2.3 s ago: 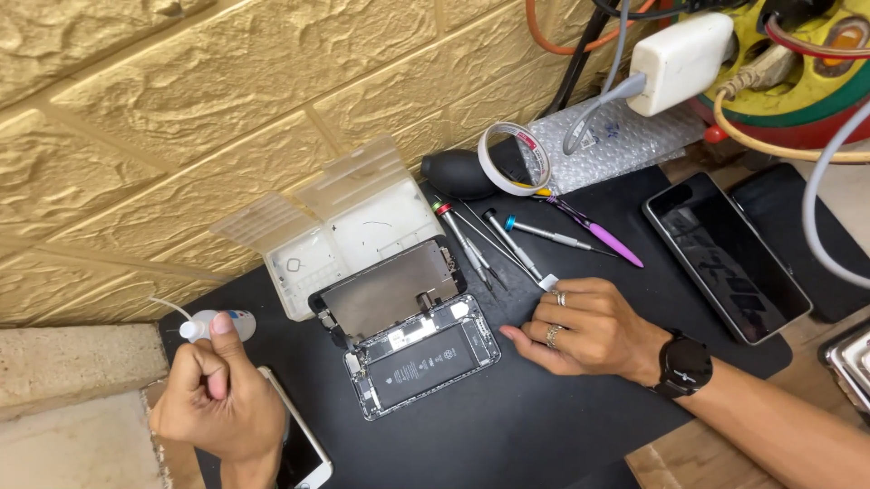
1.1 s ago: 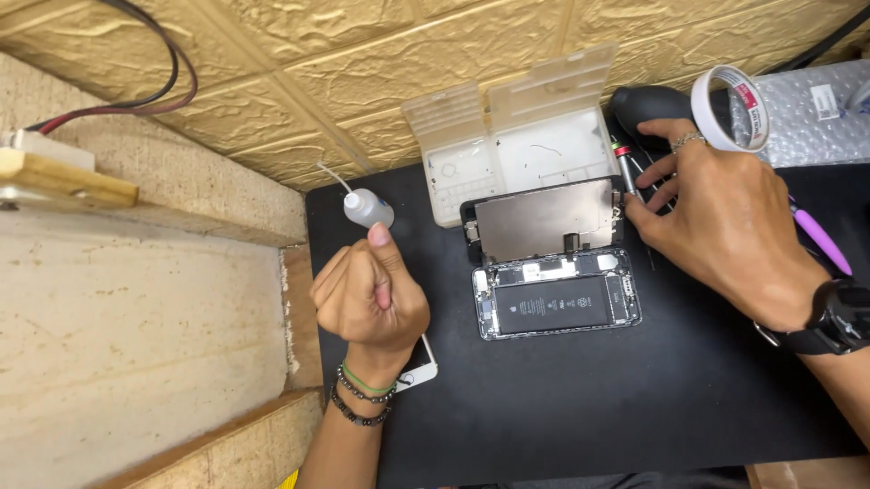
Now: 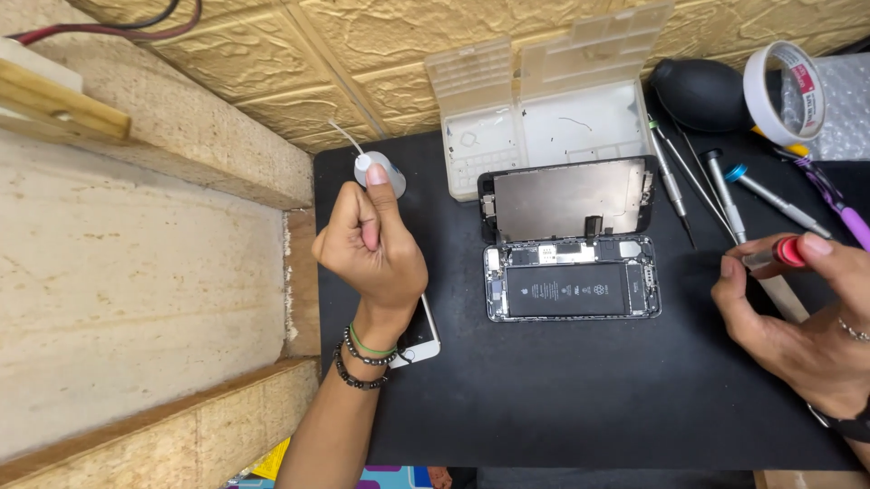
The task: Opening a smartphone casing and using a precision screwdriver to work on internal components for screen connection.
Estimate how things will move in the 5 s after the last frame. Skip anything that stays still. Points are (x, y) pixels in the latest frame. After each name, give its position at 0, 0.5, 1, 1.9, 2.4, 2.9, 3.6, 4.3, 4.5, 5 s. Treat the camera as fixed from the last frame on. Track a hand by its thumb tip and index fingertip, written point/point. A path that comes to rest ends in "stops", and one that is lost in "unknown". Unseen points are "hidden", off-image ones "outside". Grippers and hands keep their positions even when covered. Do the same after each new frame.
red-capped precision screwdriver: (764, 255) (791, 259) (686, 177) stops
blue-capped precision screwdriver: (780, 204) (780, 204) (780, 204) (770, 199) (771, 199) (753, 199) (689, 225) (663, 226) (701, 222) (741, 181)
left hand: (372, 173)/(373, 246) (388, 180)/(381, 250) (395, 178)/(385, 251) (393, 181)/(387, 253) (405, 185)/(394, 256) (405, 183)/(393, 254) (407, 184)/(398, 254) (411, 184)/(399, 255) (419, 182)/(401, 251) (508, 214)/(477, 222)
right hand: (734, 254)/(812, 234) (752, 259)/(762, 269) (698, 214)/(718, 132) (784, 216)/(789, 172) (772, 221)/(801, 136) (731, 218)/(777, 170) (649, 239)/(733, 196) (630, 238)/(730, 203) (651, 226)/(726, 204) (718, 193)/(754, 181)

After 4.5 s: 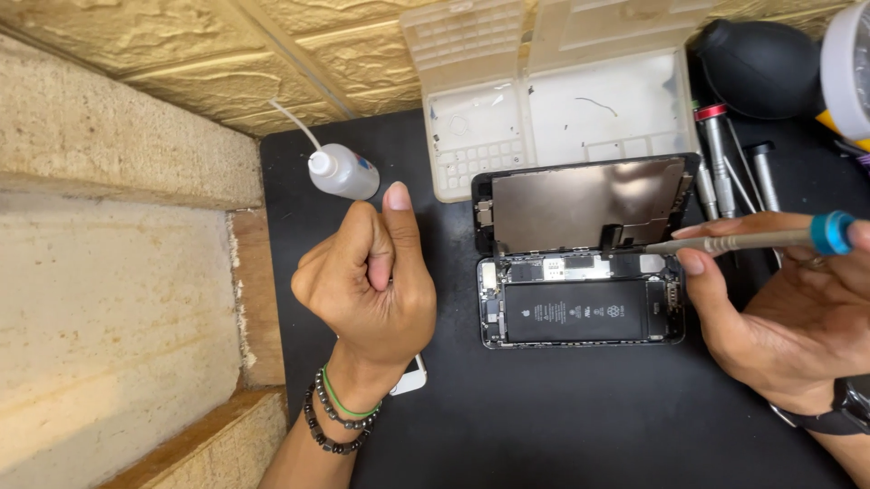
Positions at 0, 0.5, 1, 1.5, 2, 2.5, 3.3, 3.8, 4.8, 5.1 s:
blue-capped precision screwdriver: (748, 240) (828, 183) outside outside (860, 257) (801, 263) (702, 250) (684, 283) (691, 254) (717, 253)
black smartphone screen panel: (585, 204) (585, 206) (593, 214) (608, 247) (614, 263) (606, 232) (597, 217) stops
left hand: (392, 194)/(371, 289) (506, 226)/(467, 235) (510, 246)/(473, 240) (514, 270)/(510, 268) (503, 285)/(495, 285) (513, 242)/(506, 231) (506, 227)/(498, 204) (507, 229)/(499, 206) (502, 239)/(502, 212) (507, 242)/(507, 212)
right hand: (678, 236)/(785, 222) (763, 197)/(813, 186) (833, 188)/(866, 181) outside (856, 273)/(866, 245) (701, 251)/(867, 210) (660, 246)/(791, 223) (646, 302)/(685, 251) (650, 269)/(758, 223) (641, 273)/(775, 221)

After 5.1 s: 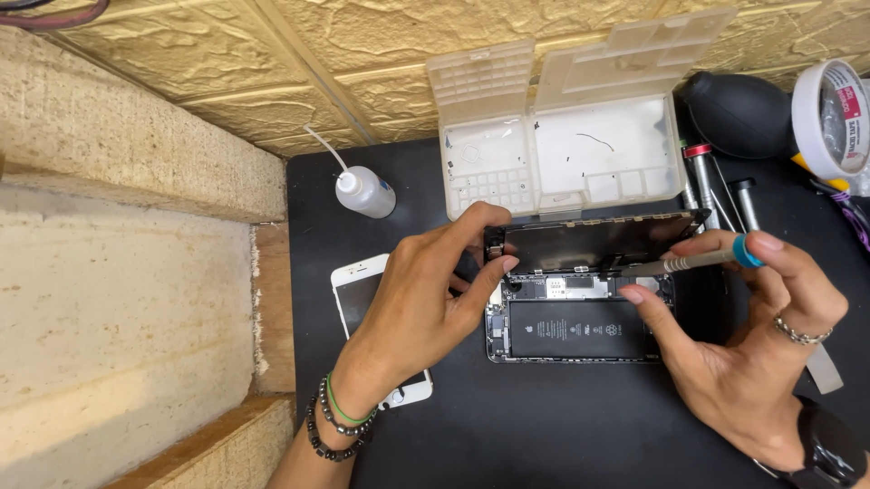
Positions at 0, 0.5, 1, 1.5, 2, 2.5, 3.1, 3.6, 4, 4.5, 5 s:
blue-capped precision screwdriver: (689, 262) (681, 265) (700, 254) (681, 253) (661, 262) (628, 280) (632, 280) (656, 267) (651, 263) (645, 264) (629, 283)
black smartphone screen panel: (595, 243) (594, 246) (596, 242) (594, 244) (573, 247) (556, 254) (560, 253) (562, 252) (558, 250) stops
left hand: (512, 258)/(512, 231) (511, 257)/(509, 239) (511, 258)/(511, 237) (510, 259)/(510, 238) (490, 263)/(492, 246) (472, 271)/(486, 248) (477, 270)/(491, 246) (482, 271)/(491, 248) (479, 270)/(489, 244) stops
right hand: (634, 292)/(748, 245) (640, 280)/(727, 255) (659, 281)/(770, 231) (640, 327)/(743, 224) (634, 327)/(718, 242) (600, 303)/(659, 272) (613, 292)/(670, 271) (631, 279)/(718, 252) (621, 276)/(706, 245) (620, 275)/(701, 249) (591, 298)/(670, 270)

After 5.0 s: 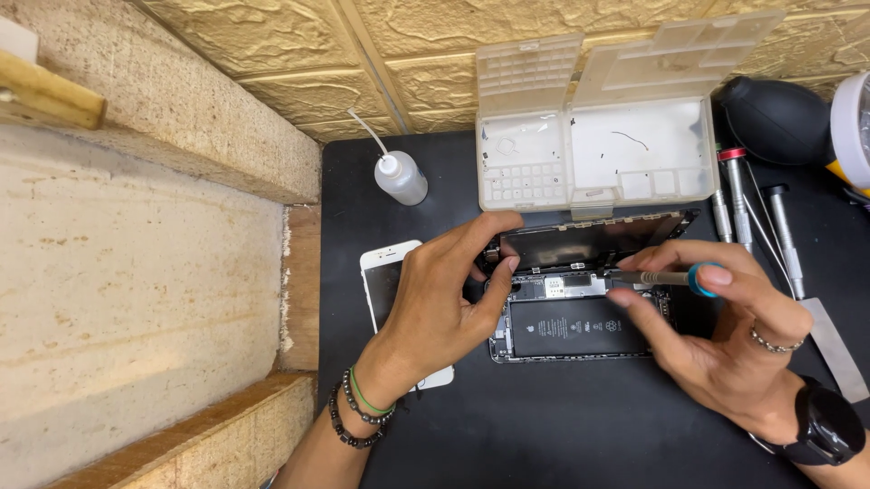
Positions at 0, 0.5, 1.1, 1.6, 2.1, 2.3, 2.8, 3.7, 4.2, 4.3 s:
blue-capped precision screwdriver: (661, 277) (664, 274) (678, 263) (824, 230) (788, 196) (776, 197) (751, 216) (779, 220) (817, 218) (835, 225)
black smartphone screen panel: (589, 240) (589, 243) (589, 243) (594, 250) (589, 245) (593, 252) (606, 277) stops
left hand: (511, 257)/(522, 229) (510, 257)/(523, 233) (511, 259)/(524, 232) (513, 265)/(527, 242) (515, 261)/(525, 241) (516, 267)/(527, 257) (497, 294)/(537, 283) (490, 300)/(535, 287) stops
right hand: (619, 293)/(706, 263) (634, 281)/(723, 270) (648, 275)/(737, 249) (769, 234)/(809, 233) (748, 201)/(780, 181) (749, 200)/(762, 198) (717, 221)/(703, 217) (756, 221)/(697, 225) (784, 219)/(743, 220) (810, 223)/(756, 221)

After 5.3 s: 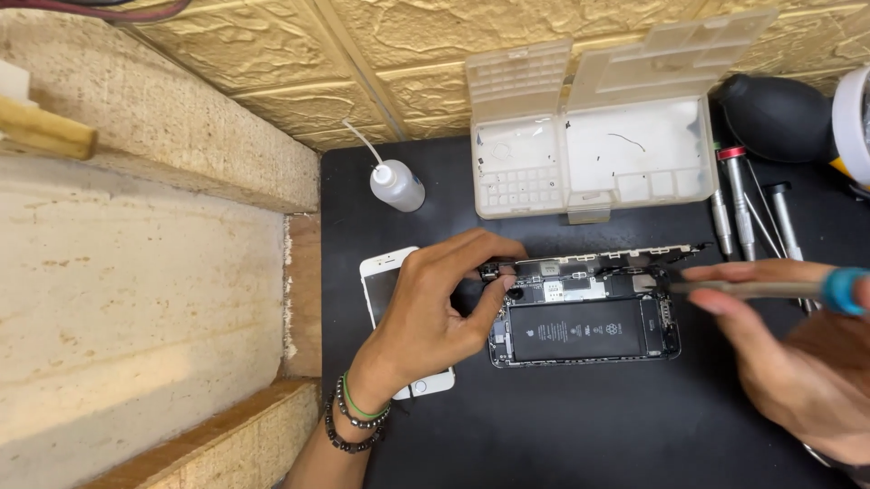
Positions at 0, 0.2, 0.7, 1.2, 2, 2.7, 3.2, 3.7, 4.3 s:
blue-capped precision screwdriver: (761, 289) (715, 284) (700, 290) (705, 289) (696, 303) (678, 311) (683, 300) (690, 308) (681, 291)
right hand: (794, 284)/(731, 302) (675, 286)/(783, 269) (690, 289)/(754, 279) (726, 285)/(745, 274) (642, 296)/(696, 306) (716, 312)/(653, 299) (655, 309)/(707, 287) (634, 307)/(688, 292) (661, 306)/(728, 283)

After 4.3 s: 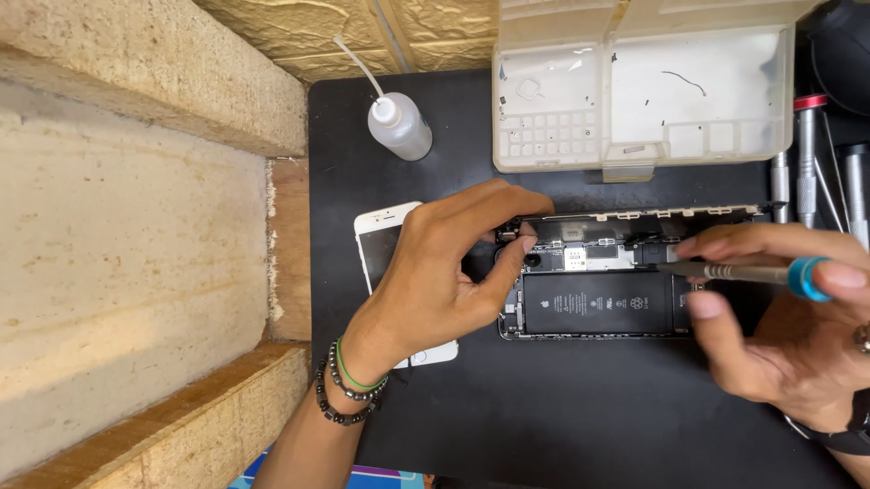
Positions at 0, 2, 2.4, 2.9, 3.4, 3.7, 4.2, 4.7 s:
blue-capped precision screwdriver: (741, 273) outside outside outside outside (858, 191) outside outside
black smartphone screen panel: (636, 227) (640, 240) (649, 269) (652, 274) stops
left hand: (526, 230)/(549, 218) (533, 242)/(553, 240) (517, 287)/(557, 275) (520, 293)/(559, 281) (525, 290)/(561, 282) (526, 290)/(563, 281) (518, 292)/(563, 279) (519, 294)/(561, 281)
right hand: (706, 286)/(819, 269) outside/(860, 222) outside outside (839, 176)/(837, 224) (814, 188)/(790, 234) (854, 196)/(765, 224) (860, 204)/(769, 227)

